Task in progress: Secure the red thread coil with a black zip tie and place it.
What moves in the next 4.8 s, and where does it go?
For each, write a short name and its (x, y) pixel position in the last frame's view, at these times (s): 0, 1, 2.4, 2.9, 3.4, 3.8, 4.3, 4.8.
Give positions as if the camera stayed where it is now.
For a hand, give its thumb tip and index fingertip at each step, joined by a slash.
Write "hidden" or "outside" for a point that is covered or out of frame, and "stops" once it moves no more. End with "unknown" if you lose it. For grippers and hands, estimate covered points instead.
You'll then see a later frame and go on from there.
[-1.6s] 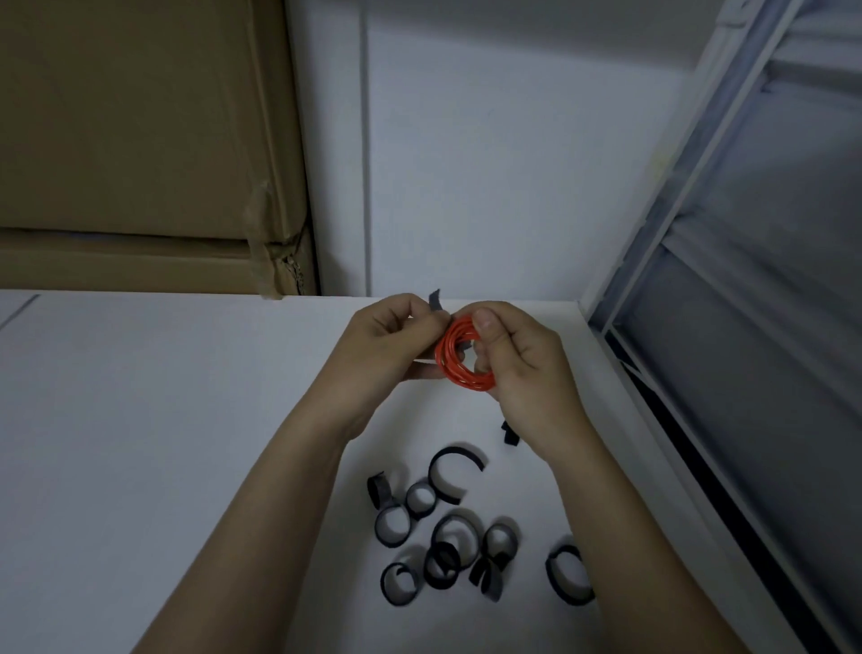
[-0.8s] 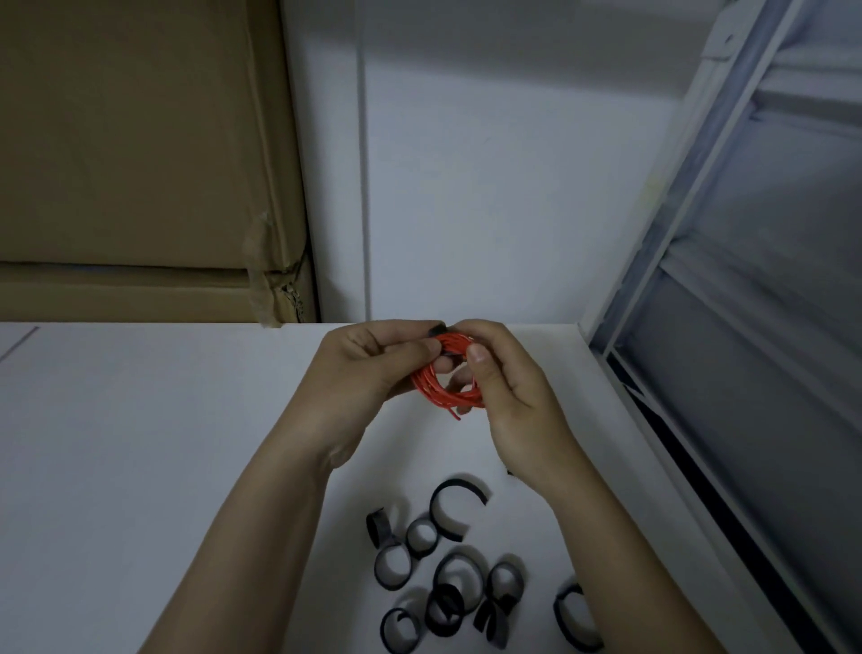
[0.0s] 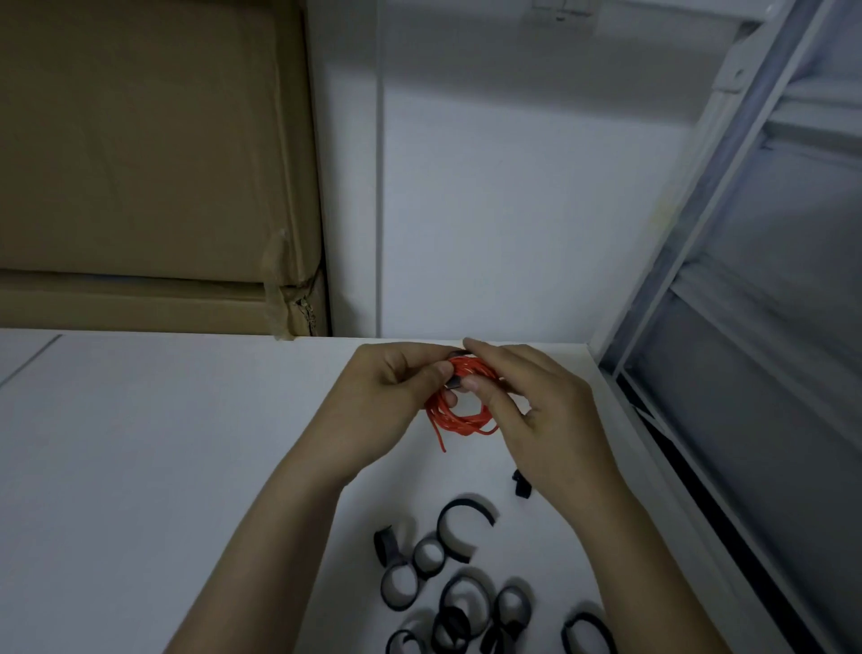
red thread coil: (465, 396) (475, 412) (502, 402) (486, 415) (447, 416) (463, 414) (464, 419) (473, 410)
black cable tie: (458, 357) (474, 372) (506, 357) (496, 367) (453, 362) (472, 366) (473, 375) (469, 365)
left hand: (443, 363)/(478, 357) (461, 388)/(501, 366) (485, 372)/(496, 346) (482, 384)/(498, 381) (447, 370)/(454, 367) (460, 378)/(468, 383) (465, 379)/(473, 384) (458, 371)/(469, 368)
right hand: (470, 374)/(459, 341) (466, 384)/(478, 369) (518, 347)/(503, 359) (504, 352)/(492, 367) (470, 378)/(450, 380) (489, 354)/(472, 353) (492, 358)/(470, 367) (474, 372)/(468, 357)

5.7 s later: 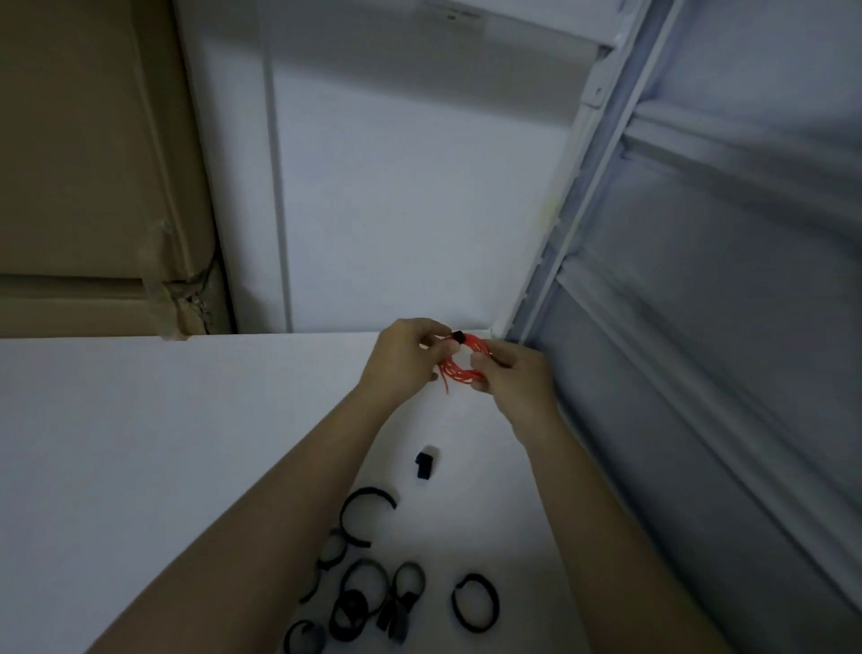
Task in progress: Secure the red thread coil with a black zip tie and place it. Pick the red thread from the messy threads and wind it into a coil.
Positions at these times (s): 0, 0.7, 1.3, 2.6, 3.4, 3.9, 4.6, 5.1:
red thread coil: (462, 360) (476, 355) (449, 408) hidden hidden hidden hidden hidden
black cable tie: (458, 337) (472, 341) (442, 395) hidden hidden hidden hidden hidden
left hand: (454, 343)/(452, 335) (419, 338)/(421, 329) outside unknown
right hand: (475, 354)/(466, 341) (470, 346)/(501, 328) (177, 405)/(155, 381) unknown

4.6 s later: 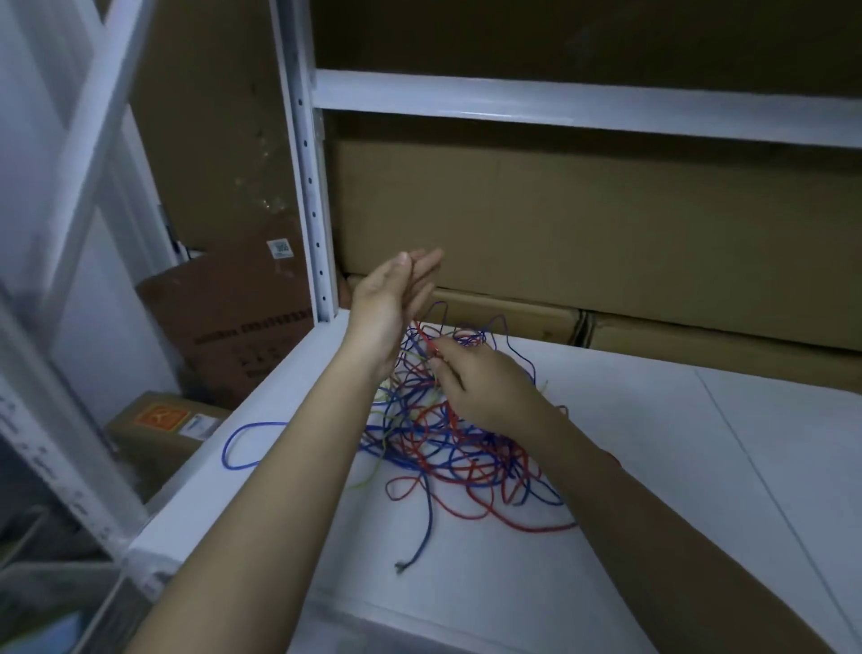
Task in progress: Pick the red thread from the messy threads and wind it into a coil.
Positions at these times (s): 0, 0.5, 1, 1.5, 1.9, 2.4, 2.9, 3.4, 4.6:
long red thread: (423, 337) (378, 309) (423, 298) (398, 274) (413, 245) (438, 276) (444, 91) (396, 161) (398, 293)
left hand: (406, 257)/(429, 253) (376, 286)/(384, 254) (410, 306)/(422, 336) (383, 233)/(406, 231) (417, 248)/(429, 252) (424, 257)/(420, 285) (421, 93)/(437, 128) (385, 133)/(397, 147) (389, 279)/(377, 306)
right hand: (431, 355)/(430, 351) (425, 353)/(417, 361) (460, 255)/(461, 258) (418, 313)/(414, 295) (427, 300)/(420, 300) (480, 279)/(486, 301) (497, 40)/(484, 39) (421, 181)/(415, 200) (414, 296)/(417, 309)

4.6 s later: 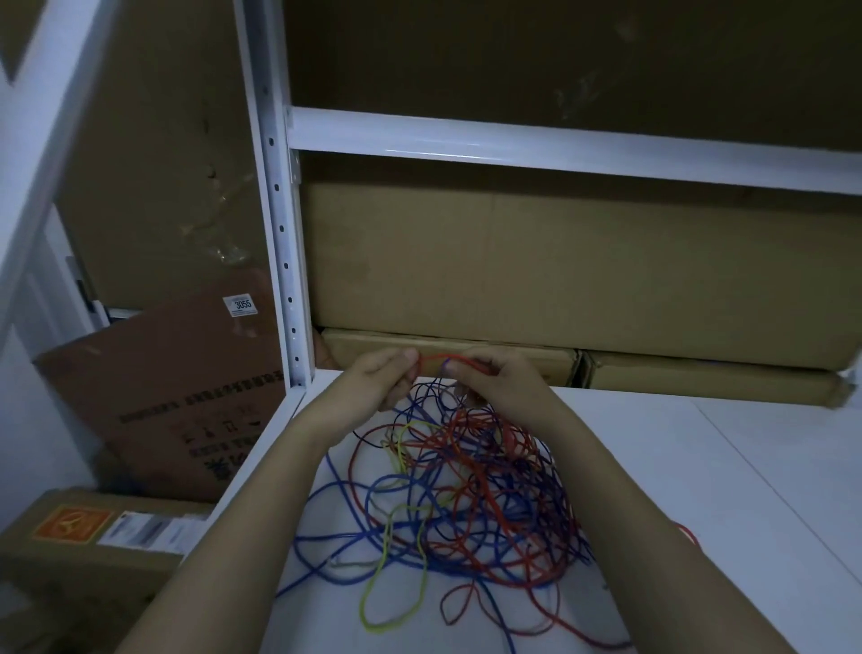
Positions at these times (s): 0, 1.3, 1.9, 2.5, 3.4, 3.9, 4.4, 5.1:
long red thread: (426, 363) (417, 325) (404, 324) (482, 363) (473, 361) (456, 340) (458, 323) (471, 310)
left hand: (415, 348)/(406, 383) (395, 303)/(410, 330) (404, 310)/(423, 306) (488, 368)/(489, 372) (478, 373)/(468, 385) (465, 346)/(459, 355) (461, 327)/(463, 336) (478, 308)/(480, 334)
right hand: (445, 364)/(445, 378) (522, 328)/(526, 306) (458, 406)/(447, 401) (496, 392)/(513, 383) (510, 335)/(503, 339) (491, 343)/(482, 348) (494, 352)/(488, 335) (518, 333)/(480, 324)

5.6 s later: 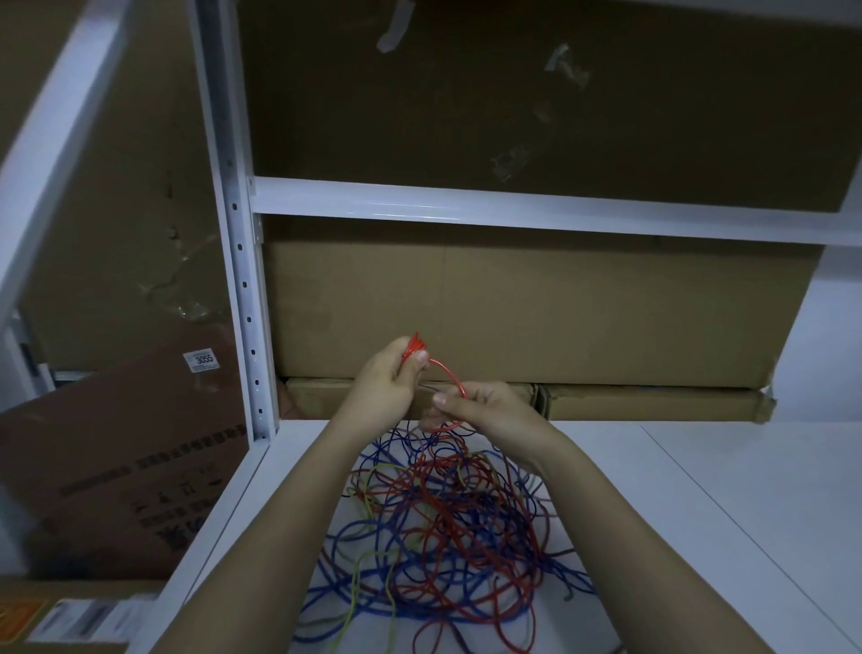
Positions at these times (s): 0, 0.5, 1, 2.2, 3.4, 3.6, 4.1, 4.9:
long red thread: (416, 348) (432, 365) (382, 366) (394, 358) (365, 373) (399, 366) (403, 360) (386, 363)
left hand: (422, 348)/(430, 359) (426, 355)/(432, 377) (367, 331)/(380, 338) (381, 339)/(393, 362) (351, 340)/(378, 339) (407, 368)/(419, 382) (384, 342)/(400, 353) (400, 365)/(411, 376)
right hand: (432, 394)/(427, 410) (500, 315)/(491, 314) (423, 410)/(413, 439) (475, 408)/(469, 435) (407, 435)/(406, 445) (430, 425)/(415, 428) (459, 412)/(448, 411) (411, 444)/(416, 460)

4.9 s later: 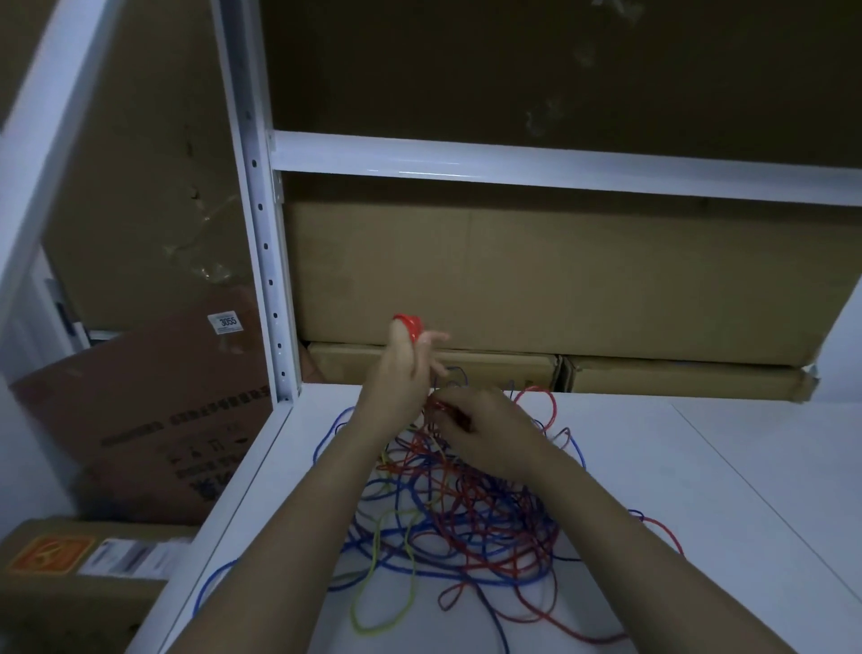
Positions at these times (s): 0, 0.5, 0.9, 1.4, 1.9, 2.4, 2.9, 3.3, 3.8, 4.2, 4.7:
long red thread: (409, 328) (453, 393) (437, 404) (362, 353) (414, 326) (420, 350) (383, 341) (438, 379) (382, 330) (397, 325) (438, 342)
left hand: (424, 329)/(436, 341) (479, 397)/(450, 420) (449, 406)/(416, 422) (365, 343)/(363, 379) (423, 314)/(407, 356) (408, 306)/(413, 348) (377, 319)/(395, 318) (452, 388)/(436, 402) (396, 316)/(406, 333) (410, 308)/(419, 332) (455, 334)/(435, 368)
right hand: (434, 410)/(439, 426) (482, 392)/(503, 384) (530, 342)/(520, 352) (590, 329)/(586, 365) (460, 352)/(467, 287) (531, 303)/(518, 315) (435, 421)/(431, 415) (458, 418)/(443, 423) (470, 410)/(458, 419) (511, 347)/(509, 343) (532, 321)/(542, 309)

